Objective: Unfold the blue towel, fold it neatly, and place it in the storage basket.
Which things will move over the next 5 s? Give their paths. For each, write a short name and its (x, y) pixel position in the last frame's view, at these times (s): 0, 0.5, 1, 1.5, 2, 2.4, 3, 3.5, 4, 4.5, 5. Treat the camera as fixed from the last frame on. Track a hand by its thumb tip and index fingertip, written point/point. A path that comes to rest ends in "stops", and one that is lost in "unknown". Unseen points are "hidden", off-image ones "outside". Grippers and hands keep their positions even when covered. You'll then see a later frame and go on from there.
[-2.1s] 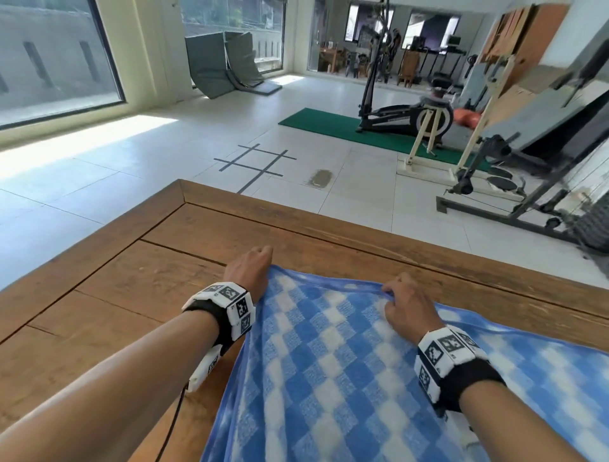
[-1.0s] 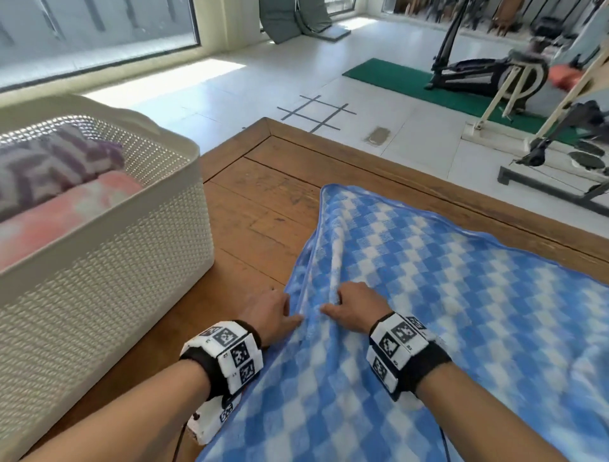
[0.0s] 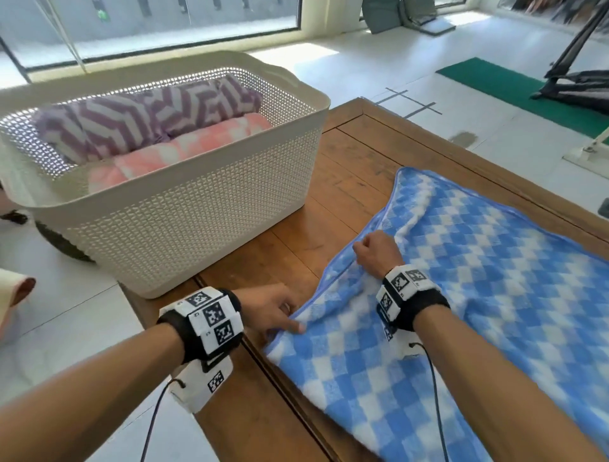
blue and white checkered towel: (466, 314) (467, 311) (459, 313) (477, 329) (478, 340) (449, 312) (455, 314) (452, 353) (448, 372) (507, 431) outside
left hand: (307, 330)/(300, 329) (306, 345)/(281, 349) (283, 356)/(284, 354) (278, 360)/(262, 367) (251, 369)/(247, 371) (304, 340)/(328, 307) (289, 328)/(308, 290) outside/(424, 433) outside outside outside
right hand: (357, 247)/(364, 259) (344, 250)/(342, 249) (339, 250)/(336, 249) (369, 290)/(378, 277) (351, 305)/(356, 291) (364, 243)/(367, 238) (384, 251)/(386, 232) outside/(475, 432) outside outside outside

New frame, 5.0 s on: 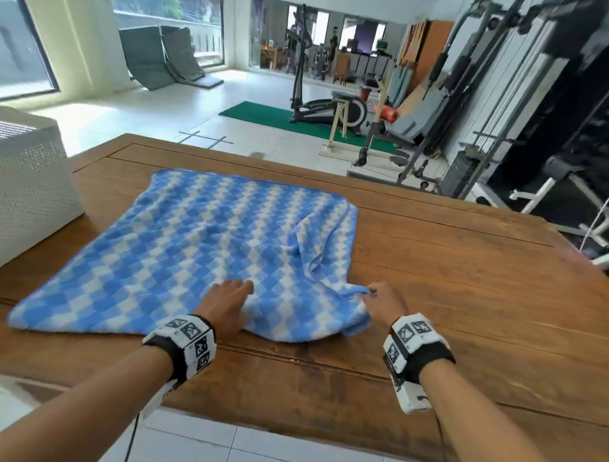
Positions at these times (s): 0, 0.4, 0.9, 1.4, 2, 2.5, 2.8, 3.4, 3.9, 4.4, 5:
blue and white checkered towel: (224, 252) (224, 252) (222, 253) (221, 250) (213, 244) (201, 251) (203, 263) (221, 261) (244, 249) (251, 252) (259, 251)
left hand: (242, 306)/(249, 286) (292, 327)/(286, 328) (266, 314)/(259, 315) (252, 294)/(247, 304) (249, 266)/(245, 277) (236, 314)/(230, 322) (237, 339)/(230, 341) (306, 339)/(306, 335) (325, 311)/(317, 304) (340, 317)/(323, 313) (330, 326)/(321, 325)
right hand: (368, 296)/(371, 306) (369, 287)/(358, 299) (329, 284)/(321, 288) (339, 277)/(332, 278) (360, 287)/(350, 282) (328, 280)/(339, 299) (346, 358)/(362, 364) (339, 314)/(343, 321) (329, 252)/(329, 251) (321, 238)/(325, 241) (354, 221)/(356, 220)

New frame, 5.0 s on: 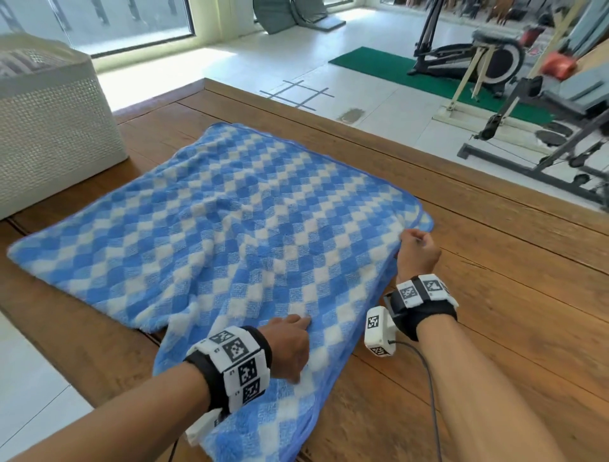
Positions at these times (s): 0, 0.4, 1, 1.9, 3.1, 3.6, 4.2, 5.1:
blue and white checkered towel: (245, 248) (243, 252) (261, 243) (247, 255) (156, 273) (161, 279) (156, 282) (156, 268)
left hand: (300, 378)/(293, 369) (334, 345)/(322, 331) (339, 338)/(333, 338) (234, 290)/(233, 288) (81, 353)/(113, 306) (143, 382)/(176, 329) (100, 458)/(176, 354) outside
right hand: (403, 233)/(403, 233) (383, 262)/(388, 269) (407, 222)/(410, 226) (286, 272)/(290, 272) (189, 377)/(214, 375) (191, 385)/(238, 361) (215, 400)/(263, 380) (37, 329)/(76, 291)

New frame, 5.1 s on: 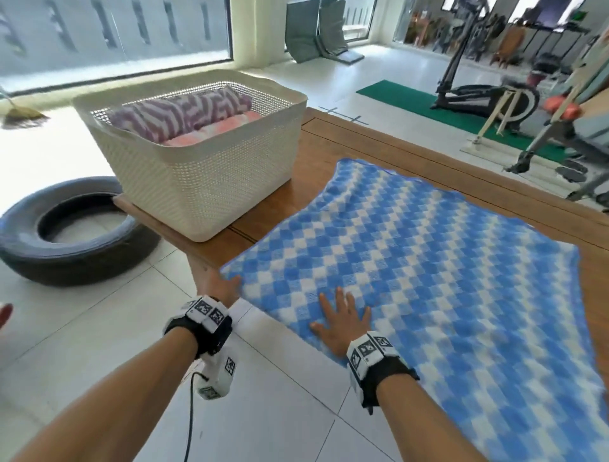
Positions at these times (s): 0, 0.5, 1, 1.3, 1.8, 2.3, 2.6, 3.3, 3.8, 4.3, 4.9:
blue and white checkered towel: (419, 276) (466, 284) (484, 266) (464, 268) (465, 268) (450, 276) (445, 264) (461, 251) (430, 253) (426, 261) (416, 269)
left hand: (239, 277)/(224, 274) (347, 195)/(339, 192) (475, 219)/(478, 215) (457, 249)/(457, 239) (480, 262)/(484, 249) (470, 281)/(476, 264) (469, 282)/(477, 264) (471, 238)/(469, 239) (379, 237)/(375, 245) (383, 255)/(373, 257) (379, 268)/(366, 265)
right hand: (311, 324)/(322, 293) (363, 267)/(363, 255) (469, 229)/(466, 248) (464, 256)/(468, 271) (487, 255)/(485, 261) (558, 246)/(572, 242) (555, 244)/(567, 254) (498, 210)/(519, 214) (403, 239)/(406, 242) (387, 270)/(391, 276) (459, 251)/(470, 252)

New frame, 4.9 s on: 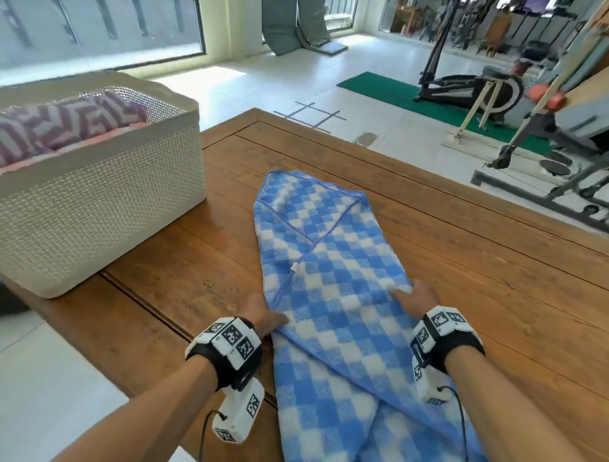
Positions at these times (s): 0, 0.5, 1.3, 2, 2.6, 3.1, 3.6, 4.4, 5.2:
blue and white checkered towel: (338, 314) (358, 290) (407, 141) (490, 78) (378, 288) (381, 288) (386, 287) (365, 325) (367, 354)
left hand: (287, 319)/(275, 312) (282, 195)/(273, 185) (320, 9)/outside (391, 27)/(399, 1) (308, 301)/(301, 280) (338, 283)/(319, 263) (331, 277)/(313, 259) (298, 301)/(296, 296) (276, 339)/(279, 338)
right hand: (391, 290)/(408, 288) (439, 207)/(449, 193) outside outside (431, 365)/(436, 381) (427, 333)/(444, 341) (449, 313)/(456, 304) (440, 394)/(434, 400) (441, 443)/(442, 429)

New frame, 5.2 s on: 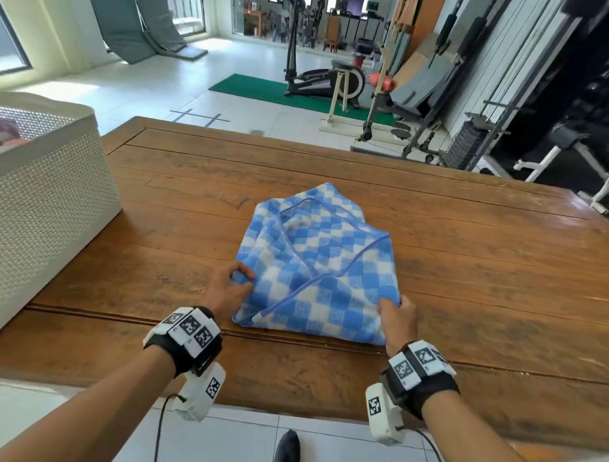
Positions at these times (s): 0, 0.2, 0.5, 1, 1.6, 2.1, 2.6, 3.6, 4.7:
blue and white checkered towel: (319, 269) (313, 269) (313, 266) (309, 262) (312, 256) (311, 241) (312, 233) (315, 230) (321, 244)
left hand: (248, 287)/(251, 281) (269, 291)/(263, 288) (277, 314)/(277, 284) (277, 339)/(288, 304) (284, 278)/(281, 276) (295, 268)/(297, 256) (306, 253)/(294, 247) (312, 246)/(310, 236) (320, 265)/(330, 233)
right hand: (380, 304)/(378, 296) (374, 304)/(391, 289) (320, 326)/(322, 298) (328, 313)/(324, 310) (322, 284)/(325, 288) (325, 248)/(335, 258) (319, 244)/(333, 260) (331, 238)/(334, 241) (334, 235)/(335, 246)

